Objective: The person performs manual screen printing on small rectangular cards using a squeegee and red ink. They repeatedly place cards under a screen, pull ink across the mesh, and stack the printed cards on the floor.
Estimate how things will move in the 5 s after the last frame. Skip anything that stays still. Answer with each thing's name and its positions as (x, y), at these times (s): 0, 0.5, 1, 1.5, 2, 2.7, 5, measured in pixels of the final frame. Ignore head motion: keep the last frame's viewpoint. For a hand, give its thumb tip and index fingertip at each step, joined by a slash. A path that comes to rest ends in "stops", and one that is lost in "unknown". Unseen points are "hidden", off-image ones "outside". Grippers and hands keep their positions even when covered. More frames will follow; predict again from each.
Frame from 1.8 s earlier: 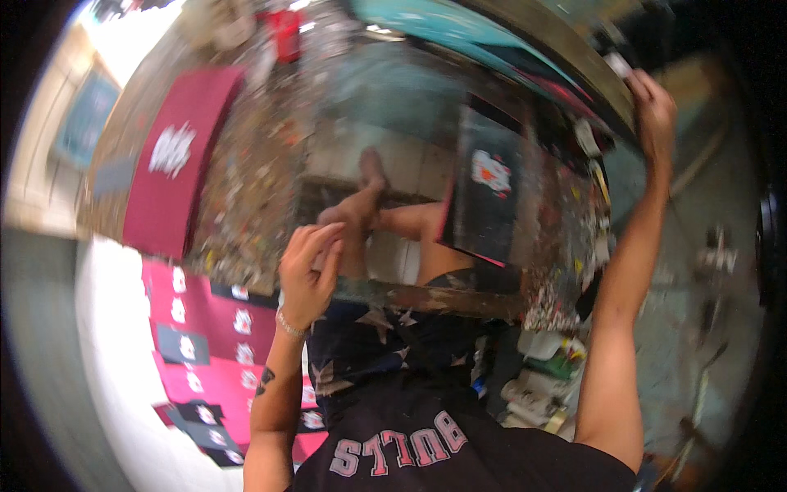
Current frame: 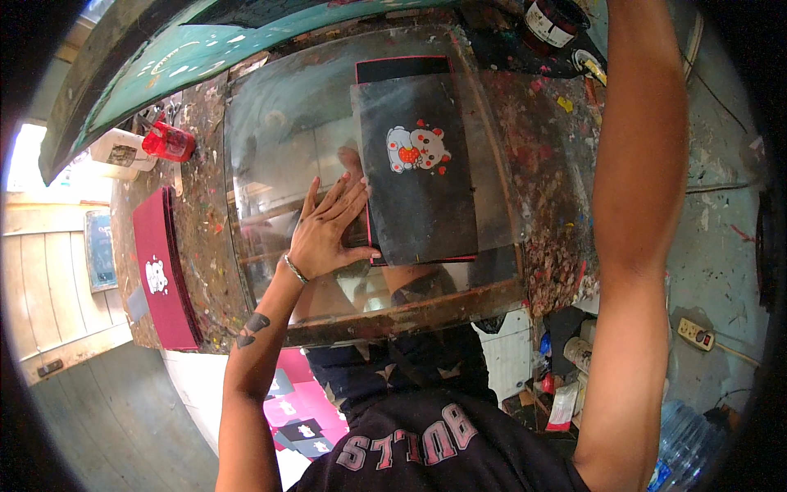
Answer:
wooden screen printing frame: hidden hidden hidden (343, 144) (346, 145) (347, 143) outside
wooden squeegee: hidden hidden hidden (440, 192) (435, 173) (418, 94) hidden
clear plastic alignment film: (424, 166) (424, 166) (456, 147) (574, 136) stops
black card with hamster print: (416, 157) (416, 156) (417, 258) (417, 258) (417, 258) (417, 258) (302, 372)
left hand: (378, 257)/(366, 188) (376, 256)/(366, 186) (459, 189)/(448, 152) (350, 249)/(318, 228) (362, 262)/(342, 238) (363, 263)/(341, 244) (304, 416)/(306, 415)

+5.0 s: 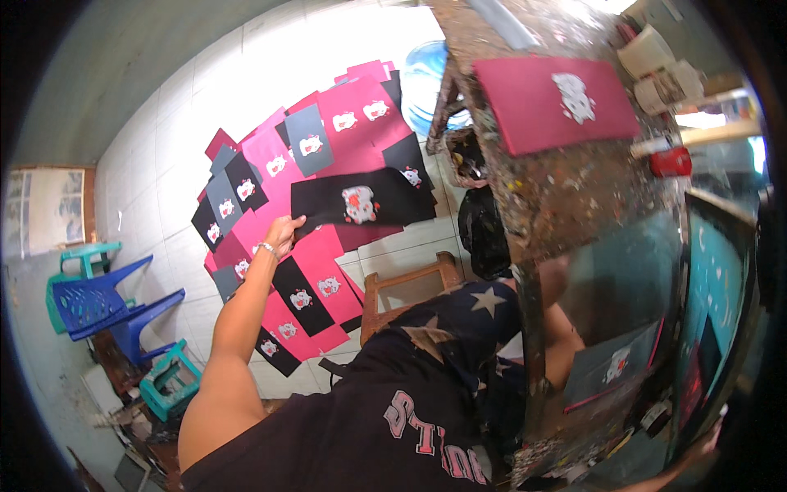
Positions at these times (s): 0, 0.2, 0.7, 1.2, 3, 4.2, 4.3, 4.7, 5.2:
wooden screen printing frame: (713, 314) (719, 314) (708, 306) (705, 309) hidden (722, 366) (716, 369) (654, 344) (632, 325)
wooden squeegee: (721, 416) (717, 418) (710, 422) (702, 426) hidden hidden hidden (616, 397) (603, 380)
clear plastic alignment film: (611, 445) (611, 445) (611, 445) (611, 445) (611, 445) (623, 409) (624, 436) (626, 459) (626, 459)
black card with hamster print: (359, 203) (316, 146) (311, 137) stops
gray card with hamster print: (615, 364) (615, 364) (615, 364) (615, 364) (618, 367) (590, 396) stops
left hand: (305, 214)/(305, 215) (297, 173)/(297, 176) (344, 180)/(330, 182) (463, 239)/(467, 235) (567, 344)/(605, 329) (616, 419)/(614, 404) (621, 443)/(632, 418) (596, 340)/(621, 336) (567, 336)/(588, 328)
right hand: (719, 422)/(712, 420) (713, 421)/(708, 417) (709, 421)/(710, 413) (696, 436)/(704, 430) unknown

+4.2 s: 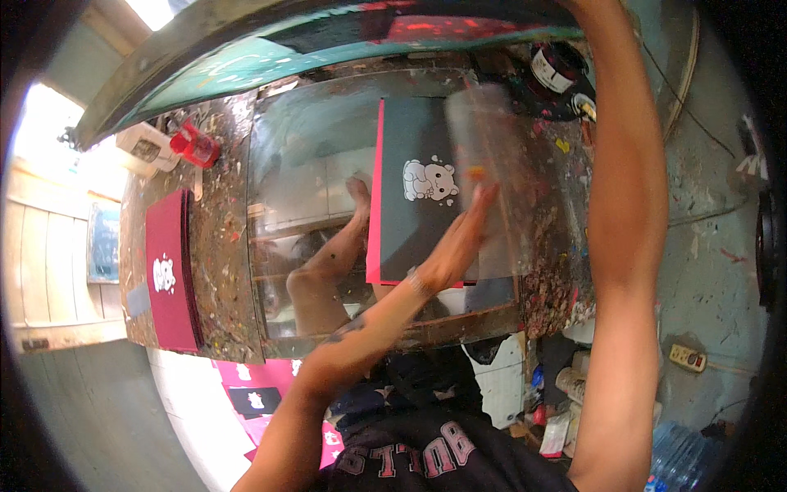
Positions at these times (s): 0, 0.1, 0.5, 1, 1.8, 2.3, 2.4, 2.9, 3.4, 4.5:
wooden screen printing frame: (307, 31) (320, 42) (351, 168) (363, 175) (369, 173) (350, 95) (312, 69) hidden hidden (383, 36)
wooden squeegee: hidden hidden (440, 218) (441, 212) (437, 223) (438, 33) hidden hidden hidden (551, 5)
clear plastic alignment film: (488, 175) (527, 179) (564, 188) stops
gray card with hamster print: (428, 182) (428, 182) (428, 182) (428, 182) (428, 182) (428, 182) (418, 189) (345, 295) (316, 399) (271, 423)
left hand: (479, 215)/(481, 189) (516, 215)/(494, 166) (348, 268)/(335, 239) (364, 283)/(351, 260) (363, 282)/(350, 262) (367, 216)/(341, 180) (414, 270)/(408, 232) (301, 366)/(290, 362) (292, 437)/(295, 434) (335, 397)/(337, 398)
right hand: outside outside (447, 241)/(456, 204) (464, 207)/(445, 192) (457, 221)/(444, 207) (422, 33)/(487, 41) outside/(489, 7) unknown

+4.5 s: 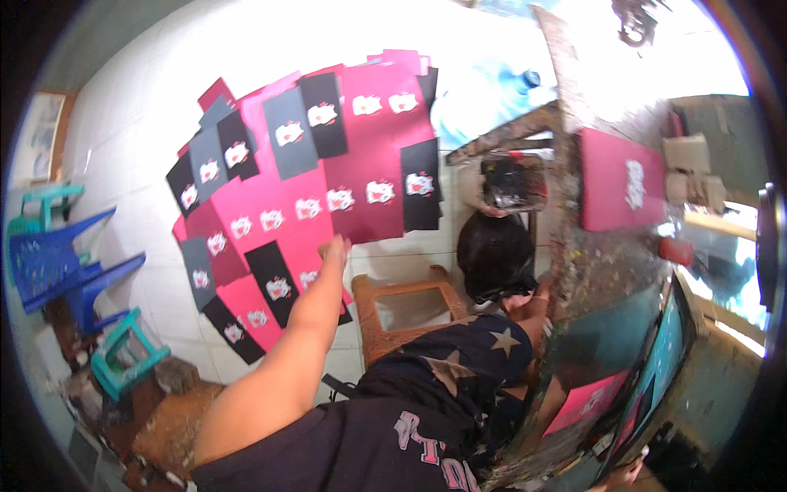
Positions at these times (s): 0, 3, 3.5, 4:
wooden screen printing frame: (658, 369) hidden hidden (681, 391)
clear plastic alignment film: (595, 474) (595, 474) (595, 474) (594, 449)
pink card with hamster print: (590, 401) (584, 388) (583, 385) (550, 405)
left hand: (343, 237)/(339, 236) (557, 376)/(586, 365) (556, 376)/(586, 365) (593, 451)/(591, 434)

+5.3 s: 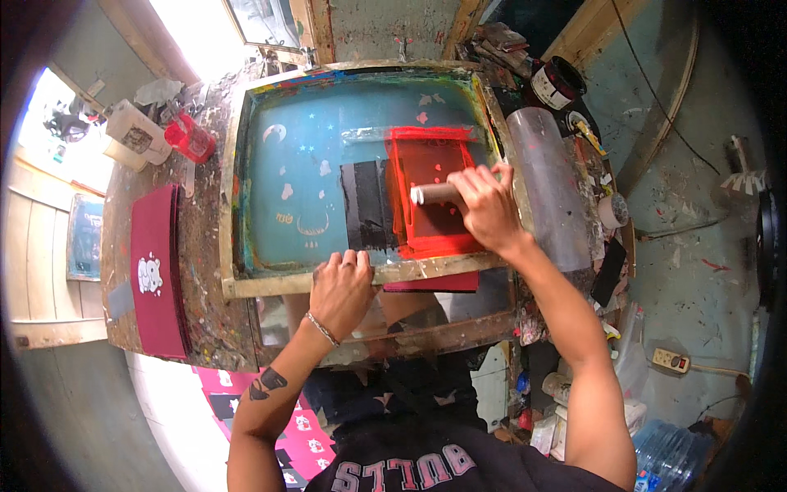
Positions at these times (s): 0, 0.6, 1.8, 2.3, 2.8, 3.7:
wooden screen printing frame: (366, 175) (370, 173) (358, 66) (348, 33) (365, 34) (375, 54)
wooden squeegee: (445, 194) (433, 148) hidden hidden outside (539, 48)
pink card with hamster print: (430, 283) (430, 283) (387, 256) (336, 337) (276, 404) (267, 454)
left hand: (372, 289)/(360, 269) (370, 291)/(358, 266) (352, 348)/(342, 318) (284, 392)/(289, 395) (283, 449)/(282, 446) (320, 423)/(330, 422)
right hand: (465, 194)/(453, 181) (456, 148)/(442, 139) outside outside (524, 24)/(545, 38) (538, 72)/(550, 69)

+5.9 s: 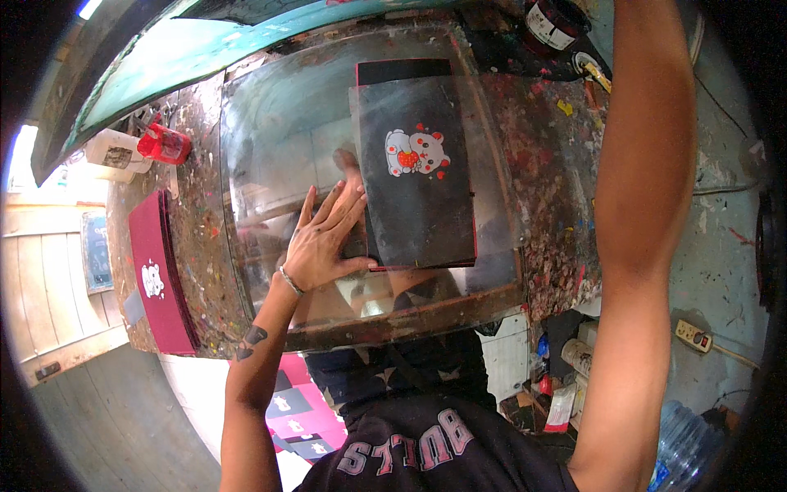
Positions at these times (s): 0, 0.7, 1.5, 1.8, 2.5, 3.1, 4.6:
wooden screen printing frame: hidden (227, 35) (298, 66) (327, 145) (341, 147) (339, 149) hidden
wooden squeegee: hidden hidden outside (434, 204) (445, 165) (411, 122) hidden
clear plastic alignment film: (421, 166) (427, 160) (570, 139) stops
black card with hamster print: (416, 157) (412, 270) (412, 270) (412, 270) (412, 270) (412, 270) (329, 317)
left hand: (374, 268)/(362, 194) (458, 213)/(439, 157) (418, 155)/(337, 76) (357, 256)/(323, 231) (361, 265)/(341, 242) (359, 268)/(337, 246) (297, 372)/(305, 368)

